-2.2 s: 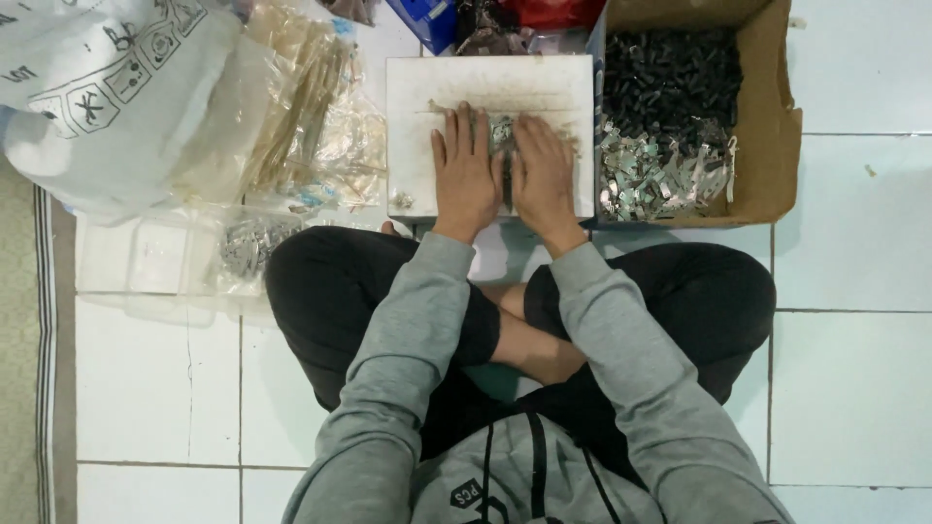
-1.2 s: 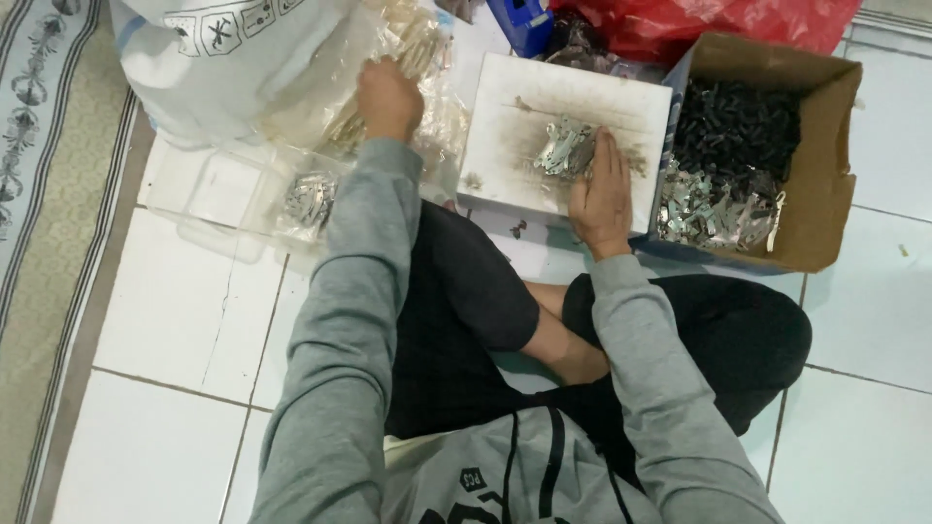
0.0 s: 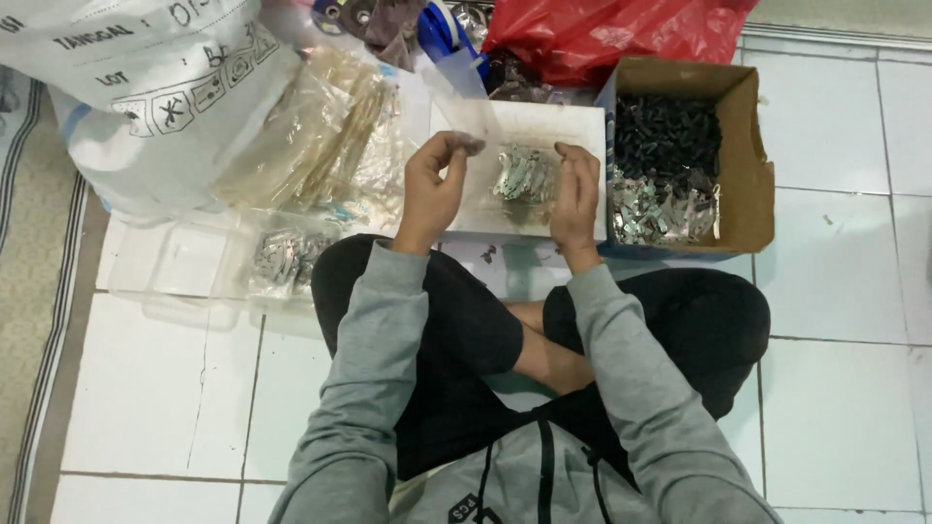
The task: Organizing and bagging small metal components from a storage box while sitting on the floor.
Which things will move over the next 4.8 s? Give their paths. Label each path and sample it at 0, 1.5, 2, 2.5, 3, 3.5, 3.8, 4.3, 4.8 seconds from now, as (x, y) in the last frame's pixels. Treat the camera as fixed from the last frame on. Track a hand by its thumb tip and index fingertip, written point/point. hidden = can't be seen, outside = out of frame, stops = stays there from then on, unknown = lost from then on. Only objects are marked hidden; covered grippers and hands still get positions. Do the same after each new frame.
small clear plastic bag: (454, 105) (490, 134) (475, 127) (452, 160) (489, 106) (501, 153) (455, 134) (496, 168) (449, 106)
left hand: (462, 150)/(477, 144) (460, 135)/(461, 141) (449, 136)/(457, 130) (406, 98)/(386, 72) (494, 170)/(493, 171) (494, 158)/(490, 158) (480, 159)/(477, 155) (486, 163)/(491, 163) (474, 151)/(467, 132)
right hand: (568, 162)/(555, 143) (521, 159)/(525, 141) (507, 170)/(507, 99) (494, 208)/(499, 218) (498, 135)/(515, 162) (511, 156)/(508, 137) (513, 161)/(510, 155) (518, 144)/(514, 140) (491, 147)/(496, 128)

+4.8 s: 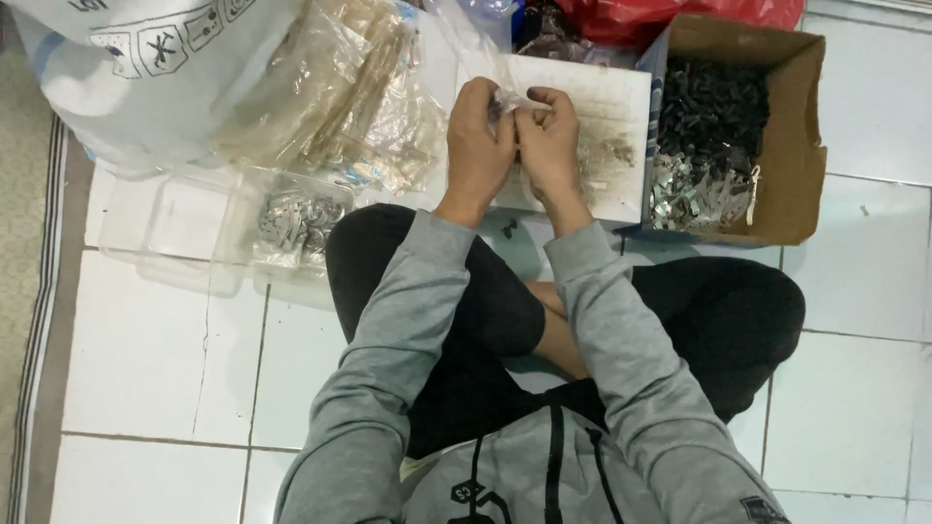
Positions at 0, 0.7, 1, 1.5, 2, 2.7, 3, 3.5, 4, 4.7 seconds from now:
small clear plastic bag: (481, 61) (511, 88) (508, 82) (510, 91) (516, 91) (514, 102) (502, 108) (515, 94) (506, 93) (506, 98)
bunch of small silver metal pieces: (548, 158) (548, 158) (579, 146) (567, 139) (570, 157) (552, 130) (546, 122) (516, 77) (509, 69) (504, 82)
left hand: (505, 119)/(500, 96) (516, 136)/(513, 134) (501, 128)/(505, 116) (521, 121)/(520, 133) (529, 121)/(533, 125) (537, 123)/(545, 125) (534, 121)/(540, 120) (511, 119)/(512, 104) (513, 133)/(511, 121) (521, 136)/(518, 127)
right hand: (521, 113)/(529, 92) (570, 139)/(595, 110) (535, 149)/(592, 142) (571, 152)/(586, 144) (565, 154)/(580, 148) (560, 122)/(580, 111) (553, 127)/(567, 107) (564, 136)/(573, 77) (541, 148)/(573, 109) (567, 143)/(577, 133)

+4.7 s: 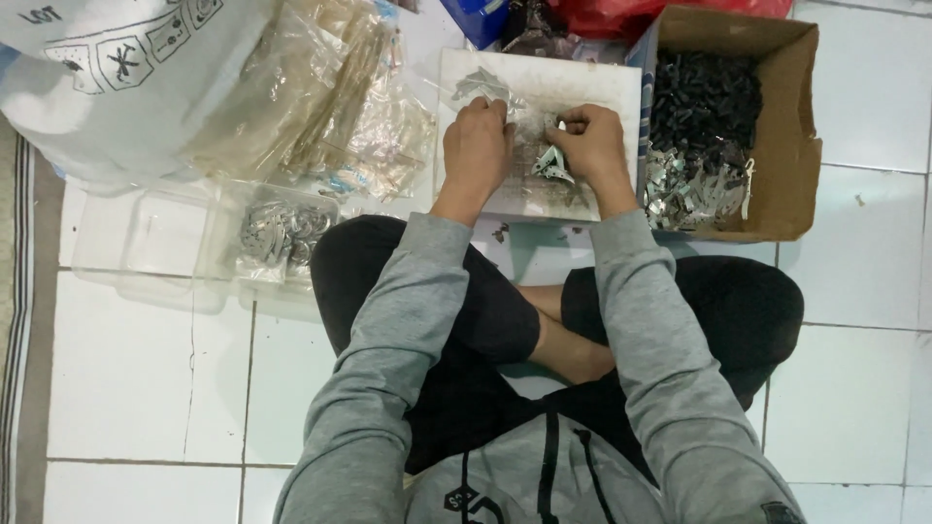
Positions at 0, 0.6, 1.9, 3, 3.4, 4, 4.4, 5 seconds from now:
small clear plastic bag: (488, 92) (489, 100) (502, 97) (489, 93) (490, 94) (503, 106) (498, 105) (492, 100)
left hand: (504, 131)/(501, 122) (513, 124)/(519, 112) (506, 135)/(507, 127) (514, 123)/(518, 115) (495, 134)/(500, 120) (501, 142)/(505, 138) stops
right hand: (552, 135)/(562, 125) (551, 108)/(561, 116) (538, 152)/(573, 150) (530, 122)/(529, 123) (551, 186)/(573, 158) (553, 175)/(561, 166) stops

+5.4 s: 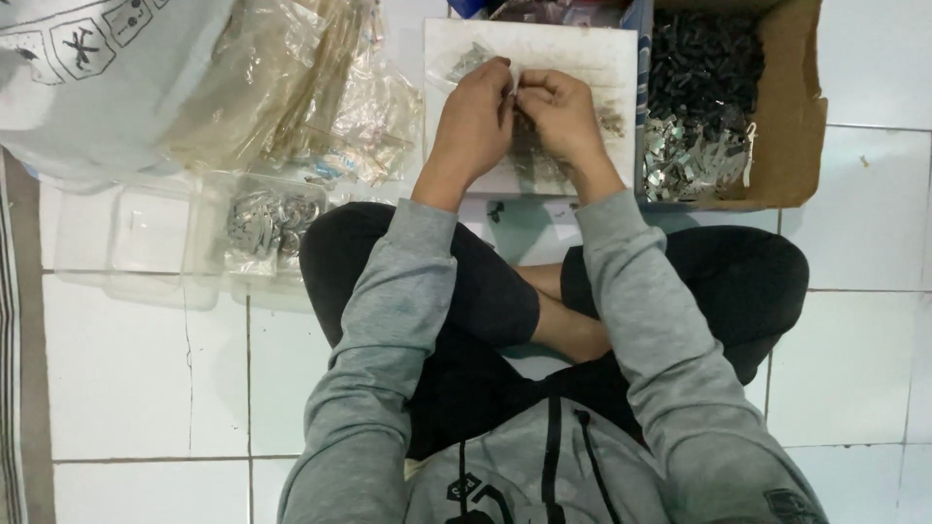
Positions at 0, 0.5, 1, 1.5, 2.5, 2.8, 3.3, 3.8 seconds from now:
bunch of small silver metal pieces: (469, 63) (476, 58) (481, 53) (478, 48) (465, 54) (469, 52) (474, 43) (463, 52)
left hand: (507, 102)/(506, 95) (500, 105)/(501, 101) (490, 98)/(495, 87) (483, 83)/(483, 74) (503, 96)/(509, 91) (500, 95)/(509, 84) (493, 76)/(498, 62) (505, 96)/(515, 86)
right hand: (524, 99)/(517, 80) (550, 167)/(557, 158) (553, 163)/(558, 150) (525, 104)/(558, 89) (526, 131)/(532, 112) (518, 89)/(509, 73) (545, 120)/(567, 99) (544, 120)/(543, 118)

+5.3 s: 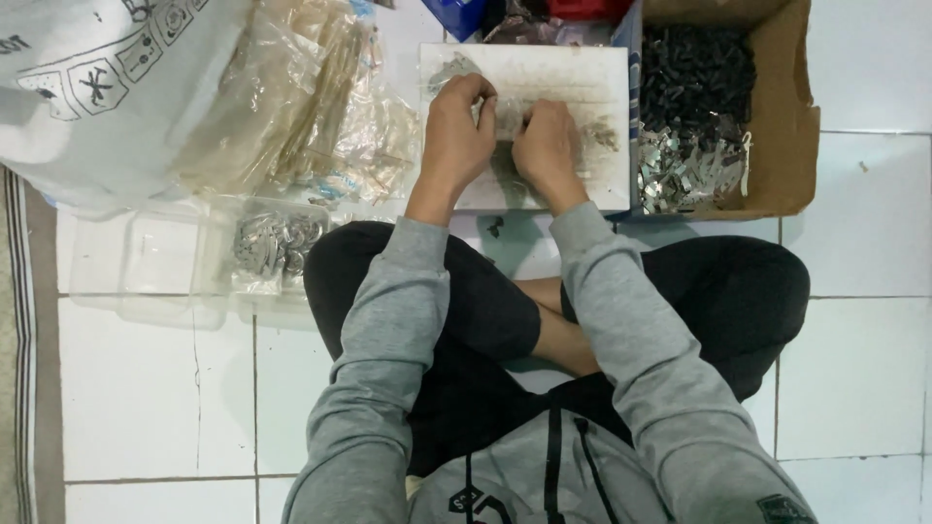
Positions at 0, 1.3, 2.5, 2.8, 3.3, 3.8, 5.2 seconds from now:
small clear plastic bag: (466, 82) (474, 91) (469, 95) (471, 91) (464, 92) (506, 113) (509, 118)
bunch of small silver metal pieces: (453, 73) (466, 80) (457, 84) (458, 81) (452, 81) (494, 106) (499, 105)
left hand: (488, 107)/(493, 99) (498, 128)/(505, 121) (500, 138)/(508, 132) (500, 137)/(508, 131) (501, 138)/(508, 134) (534, 156)/(541, 152) (510, 160)/(519, 146)
right hand: (528, 125)/(527, 127) (551, 174)/(556, 173) (536, 180)/(542, 167) (540, 180)/(542, 158) (582, 176)/(582, 147) (581, 170)/(578, 152) (560, 187)/(556, 188)

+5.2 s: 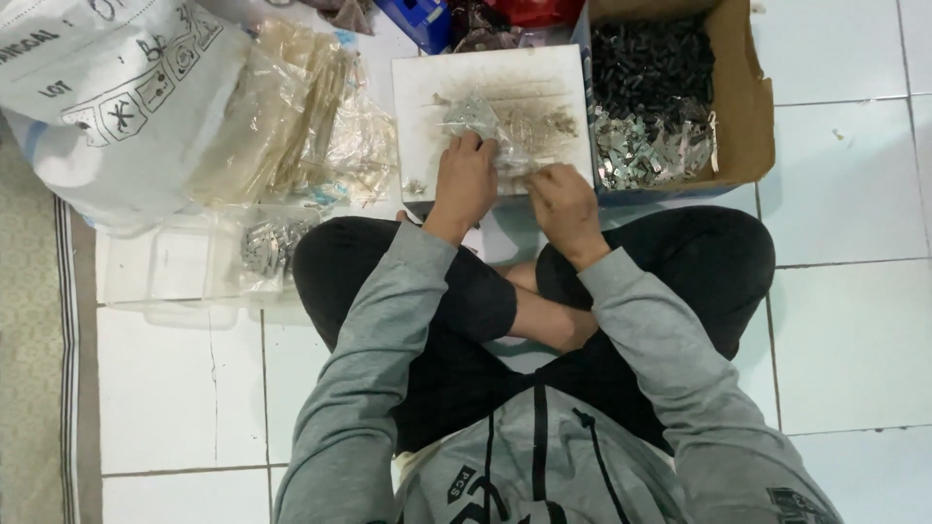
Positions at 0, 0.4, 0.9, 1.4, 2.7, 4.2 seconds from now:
small clear plastic bag: (481, 128) (480, 129) (511, 112) (491, 108) (494, 118) (483, 124)
bunch of small silver metal pieces: (470, 118) (469, 121) (509, 129) (485, 88) (487, 103) (480, 113)
left hand: (487, 164)/(493, 151) (496, 169)/(504, 157) (489, 107)/(491, 100) (505, 164)/(494, 140) (509, 182)/(501, 172) (477, 165)/(477, 161)
right hand: (531, 181)/(527, 183) (574, 166)/(588, 138) (529, 115)/(529, 102) (532, 142)/(523, 128) (531, 182)/(519, 156) (518, 168)/(516, 144)

